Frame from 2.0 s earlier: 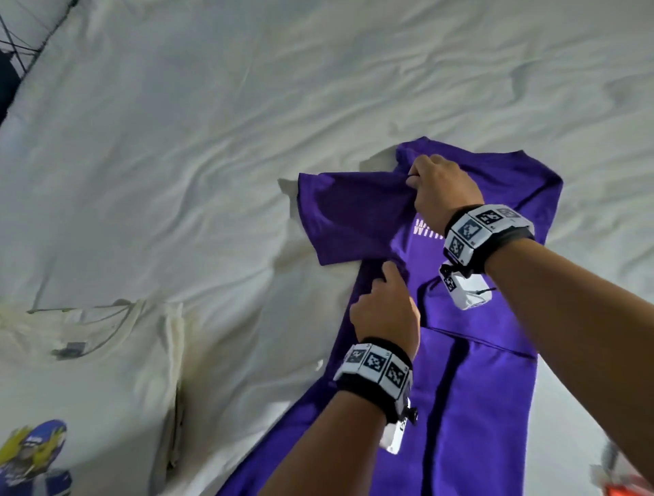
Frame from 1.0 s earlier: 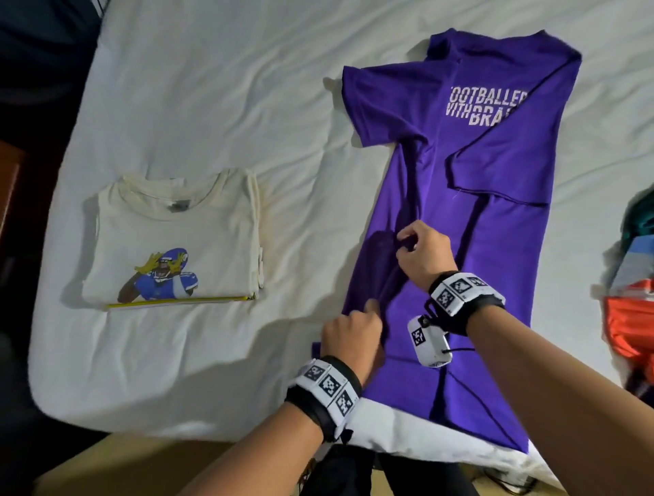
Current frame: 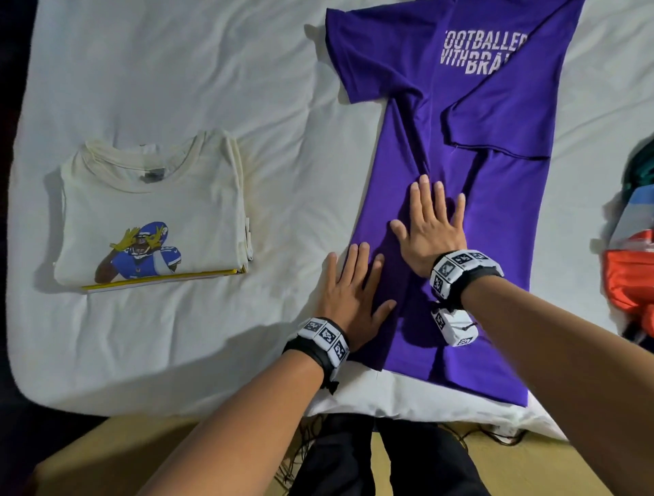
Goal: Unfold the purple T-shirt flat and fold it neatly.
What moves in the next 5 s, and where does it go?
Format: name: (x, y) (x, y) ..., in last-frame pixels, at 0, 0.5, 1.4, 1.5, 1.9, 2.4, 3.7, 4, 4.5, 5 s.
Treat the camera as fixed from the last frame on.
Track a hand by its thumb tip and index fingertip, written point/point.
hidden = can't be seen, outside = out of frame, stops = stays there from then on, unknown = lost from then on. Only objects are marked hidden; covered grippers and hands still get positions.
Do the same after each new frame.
purple T-shirt: (455, 174) (457, 167) (460, 142) (463, 142) (465, 145) (464, 149) (462, 144) (460, 158) (466, 169) (466, 173)
left hand: (391, 301)/(376, 259) (383, 213)/(377, 210) (383, 7)/(378, 10) outside/(397, 4) (412, 98)/(407, 101) (390, 99)/(389, 104) (413, 129)/(426, 97) (401, 112)/(392, 79) (410, 333)/(380, 317) (373, 328)/(379, 317)
right hand: (396, 221)/(417, 188) (412, 158)/(416, 141) (429, 61)/(430, 58) (462, 55)/(461, 52) (503, 120)/(497, 114) (434, 117)/(462, 94) (428, 136)/(461, 114) (430, 129)/(467, 105) (441, 293)/(453, 310) (456, 377)/(457, 353)

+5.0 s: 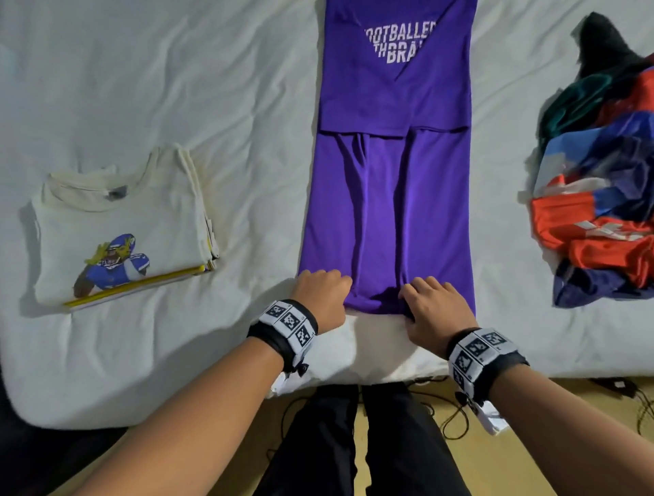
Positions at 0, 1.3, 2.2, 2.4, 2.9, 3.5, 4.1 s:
purple T-shirt: (391, 148) (395, 78) (395, 95) stops
left hand: (334, 300)/(339, 290) (366, 93)/(349, 43) (318, 70)/(315, 78) (314, 81)/(307, 92) (323, 126)/(309, 144) (369, 163)/(356, 130) (340, 199)/(330, 157)
right hand: (415, 332)/(414, 311) (433, 89)/(447, 55) (474, 90)/(476, 88) (480, 91)/(492, 95) (465, 137)/(473, 153) (399, 173)/(407, 144) (428, 211)/(448, 177)

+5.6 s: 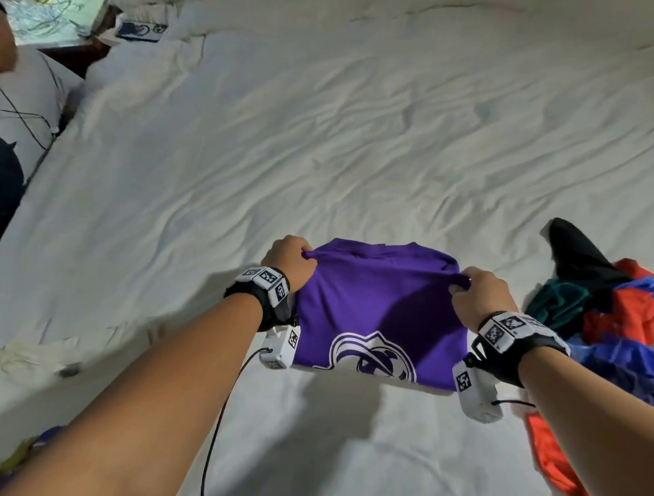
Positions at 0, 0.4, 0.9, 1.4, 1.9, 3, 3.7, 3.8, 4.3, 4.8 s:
purple T-shirt: (376, 312) (377, 303) (378, 297) (379, 299) (379, 299) (446, 292) (360, 343) (339, 353) (316, 362) (318, 359)
left hand: (313, 263)/(315, 259) (311, 241)/(312, 240) (362, 289)/(356, 257) (363, 311)/(356, 279) (341, 309)/(332, 281) (493, 256)/(476, 259) (285, 369)/(282, 367) (264, 375)/(256, 377) (244, 401)/(228, 406) (229, 397)/(232, 405)
right hand: (455, 289)/(455, 283) (451, 254)/(451, 251) (395, 292)/(407, 264) (373, 312)/(381, 285) (413, 318)/(421, 291) (484, 290)/(492, 283) (293, 408)/(283, 390) (267, 418)/(258, 401) (367, 398)/(382, 385) (400, 379)/(400, 375)

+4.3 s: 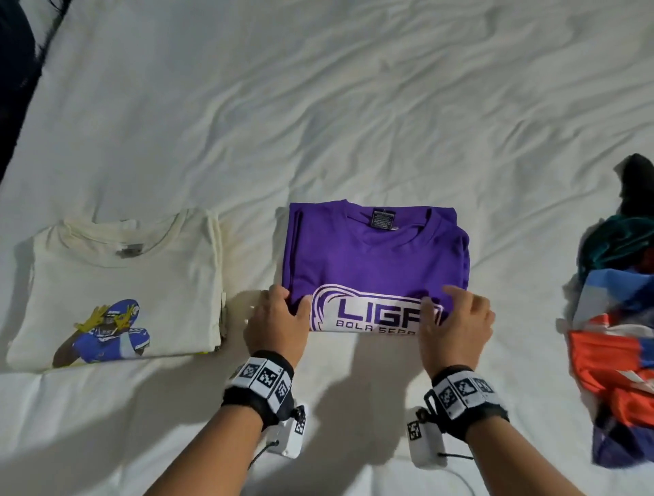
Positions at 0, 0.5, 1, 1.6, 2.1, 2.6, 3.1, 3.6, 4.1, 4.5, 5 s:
purple T-shirt: (375, 269) (374, 268) (376, 270) (373, 264) (372, 266) (372, 262) (372, 262) (370, 264) (286, 264) (120, 269) (131, 284)
left hand: (306, 296)/(289, 299) (289, 292)/(289, 300) (312, 228)/(297, 232) (298, 239)/(287, 253) (288, 288)/(291, 301) (354, 286)/(332, 247) (341, 249)/(309, 219) (309, 261)/(306, 220) (191, 235)/(208, 195) outside (23, 337)/outside
right hand: (426, 303)/(442, 293) (458, 290)/(458, 287) (459, 230)/(459, 239) (458, 226)/(461, 237) (459, 286)/(458, 288) (394, 280)/(414, 244) (399, 270)/(426, 241) (430, 267)/(434, 251) (373, 256)/(368, 222) (181, 257)/(201, 218) (184, 306)/(217, 267)

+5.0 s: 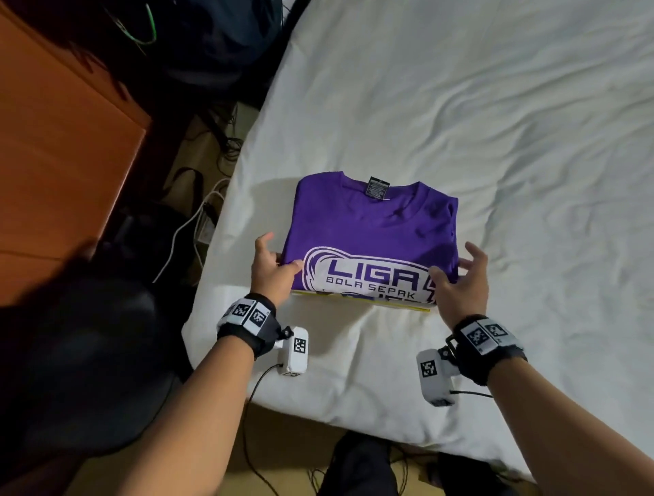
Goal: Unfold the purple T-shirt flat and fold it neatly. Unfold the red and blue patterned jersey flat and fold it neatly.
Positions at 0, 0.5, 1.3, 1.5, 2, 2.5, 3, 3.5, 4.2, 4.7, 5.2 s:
left hand: (299, 263)/(274, 234) (297, 263)/(278, 234) (323, 254)/(310, 222) (334, 248)/(321, 218) outside/(648, 242) outside outside outside unknown
right hand: (437, 269)/(468, 243) (430, 268)/(468, 244) (390, 267)/(409, 241) (428, 266)/(446, 244) outside outside outside outside unknown

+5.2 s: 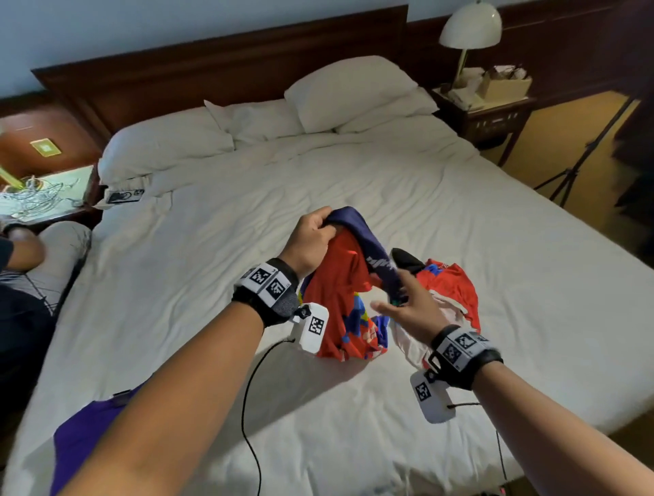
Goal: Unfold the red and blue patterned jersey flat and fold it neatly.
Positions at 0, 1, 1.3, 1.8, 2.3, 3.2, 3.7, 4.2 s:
red and blue patterned jersey: (345, 291) (378, 308) (363, 311) (359, 337) (349, 328) (359, 327) (357, 325) (352, 335)
left hand: (339, 229)/(347, 224) (355, 284)/(361, 281) (343, 251)/(347, 258) (368, 330)/(366, 307) (343, 269)/(344, 275) (339, 265)/(345, 273) (279, 298)/(293, 302) (310, 291)/(324, 283)
right hand: (370, 303)/(379, 277) (378, 257)/(384, 261) (388, 304)/(393, 316) (379, 241)/(377, 252) (369, 274)/(373, 272) (372, 269)/(372, 280) (414, 256)/(410, 266) (384, 308)/(381, 307)

